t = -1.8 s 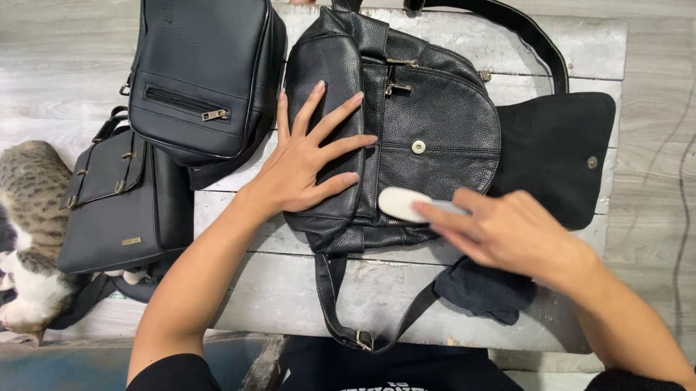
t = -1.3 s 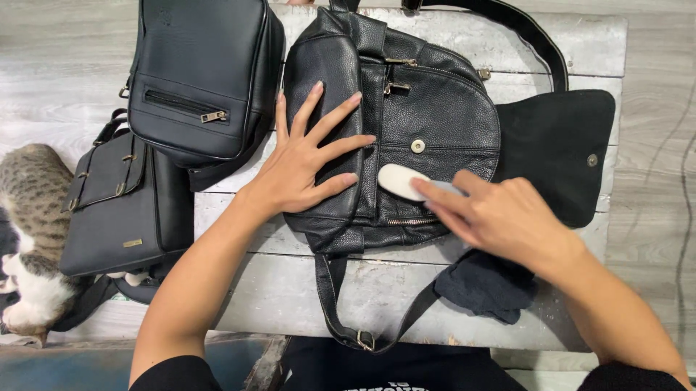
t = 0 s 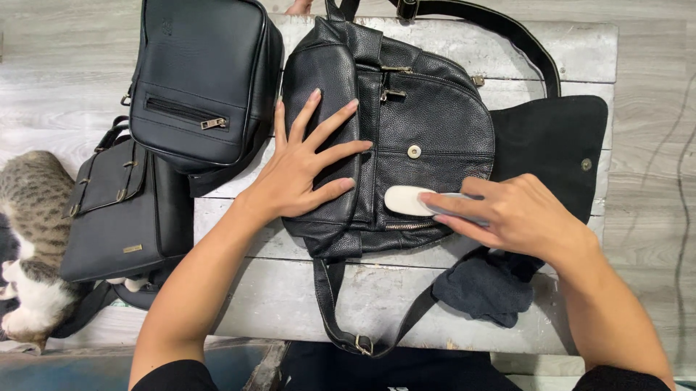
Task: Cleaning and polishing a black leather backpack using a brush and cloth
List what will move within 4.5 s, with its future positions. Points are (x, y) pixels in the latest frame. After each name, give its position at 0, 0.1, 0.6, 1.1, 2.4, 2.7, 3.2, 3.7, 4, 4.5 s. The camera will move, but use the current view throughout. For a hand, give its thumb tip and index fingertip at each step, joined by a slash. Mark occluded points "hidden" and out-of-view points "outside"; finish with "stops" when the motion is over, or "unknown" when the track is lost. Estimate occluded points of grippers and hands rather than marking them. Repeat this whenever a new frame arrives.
white brush with grey handle: (431, 202) (436, 185) (432, 196) (432, 194) (448, 210) (489, 141) (492, 122) (477, 113) (424, 92) (435, 107)
right hand: (445, 219)/(422, 193) (449, 201)/(429, 173) (444, 211)/(422, 185) (444, 210)/(422, 184) (467, 229)/(437, 201) (503, 162)/(485, 130) (504, 137)/(486, 118) (488, 124)/(473, 104) (428, 110)/(415, 85) (440, 124)/(425, 101)

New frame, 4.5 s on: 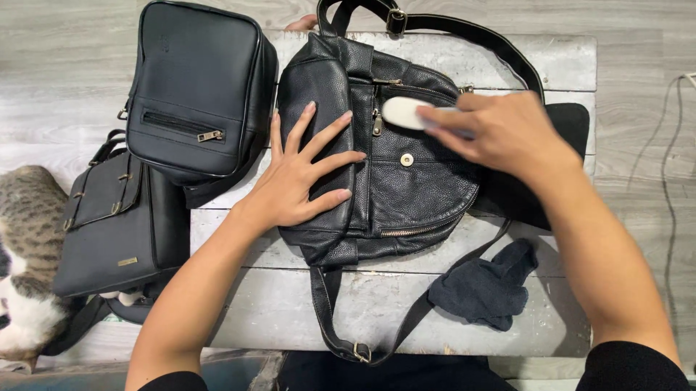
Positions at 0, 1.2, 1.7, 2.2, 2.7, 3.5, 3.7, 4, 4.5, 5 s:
white brush with grey handle: (426, 116) (436, 209) (438, 222) (486, 207) (486, 192) (460, 99) (422, 91) (424, 91) (431, 124) (419, 145)
right hand: (432, 132)/(417, 110) (450, 227)/(427, 200) (454, 239)/(427, 212) (505, 222)/(487, 198) (496, 215)/(476, 193) (470, 110)/(459, 91) (426, 104)/(417, 83) (428, 105)/(419, 82) (437, 140)/(422, 122) (425, 160)/(405, 139)

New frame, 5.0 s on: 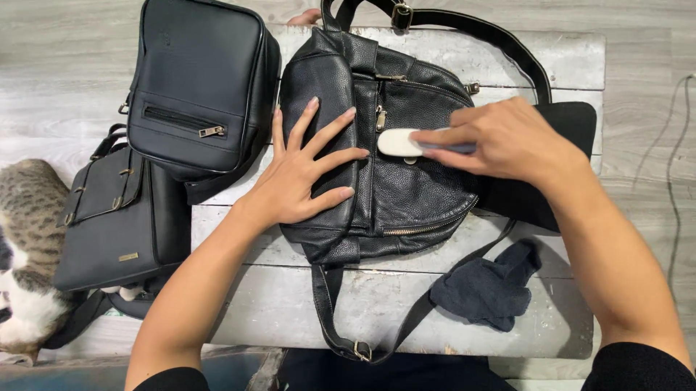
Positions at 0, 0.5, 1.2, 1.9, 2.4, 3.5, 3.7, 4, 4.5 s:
white brush with grey handle: (424, 143) (421, 136) (416, 151) (420, 208) (440, 170) (470, 211) (498, 167) (499, 188) (433, 97)
right hand: (430, 158)/(411, 137) (430, 148)/(409, 131) (423, 167)/(404, 146) (429, 225)/(405, 198) (446, 187)/(428, 162) (490, 227)/(458, 200) (510, 188)/(494, 164) (514, 207)/(496, 182) (436, 111)/(427, 92)

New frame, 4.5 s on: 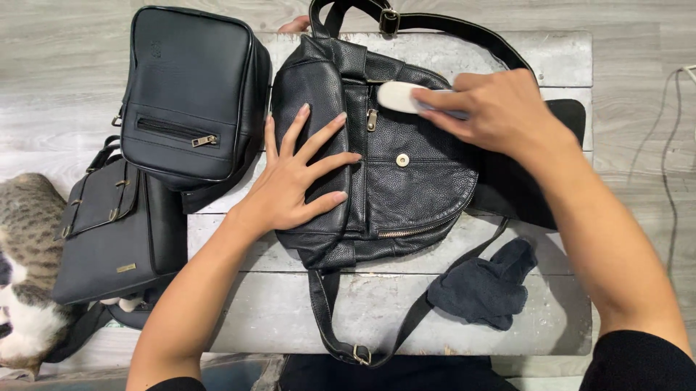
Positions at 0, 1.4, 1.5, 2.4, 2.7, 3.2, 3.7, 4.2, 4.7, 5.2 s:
white brush with grey handle: (422, 100) (421, 134) (420, 111) (442, 144) (448, 125) (465, 172) (459, 203) (428, 127) (421, 223) (385, 261)
left hand: (345, 196)/(359, 158) (343, 197)/(357, 159) (343, 197)/(357, 159) (344, 196)/(358, 158) (345, 196)/(359, 158) (346, 196)/(360, 158) (344, 195)/(358, 157) (344, 198)/(356, 158) (345, 197)/(357, 157) (363, 259)/(383, 238)
right hand: (425, 114)/(415, 95) (424, 153)/(409, 127) (423, 125)/(413, 103) (451, 161)/(432, 139) (455, 144)/(443, 124) (476, 187)/(457, 167) (473, 221)/(448, 198) (431, 146)/(422, 120) (432, 237)/(407, 215) (398, 263)/(365, 264)

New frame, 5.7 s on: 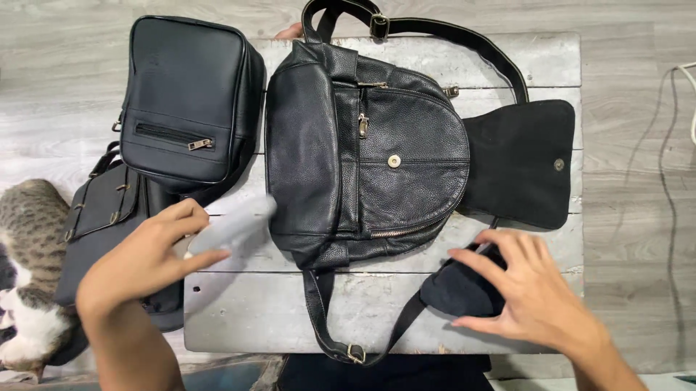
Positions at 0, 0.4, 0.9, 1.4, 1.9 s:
white brush with grey handle: (231, 230) (241, 215) (241, 221) stops
dark navy cloth: (465, 288) (487, 280) (505, 186) (375, 107) (360, 182)
left hand: (226, 255)/(205, 255) (255, 233)/(219, 238) (295, 212)/(284, 179) (337, 255)/(347, 205) (324, 248)/(339, 211)
right hand: (451, 325)/(453, 252) (493, 282)/(480, 249) (482, 190)/(475, 160) (360, 85)/(369, 69) (369, 194)/(360, 171)

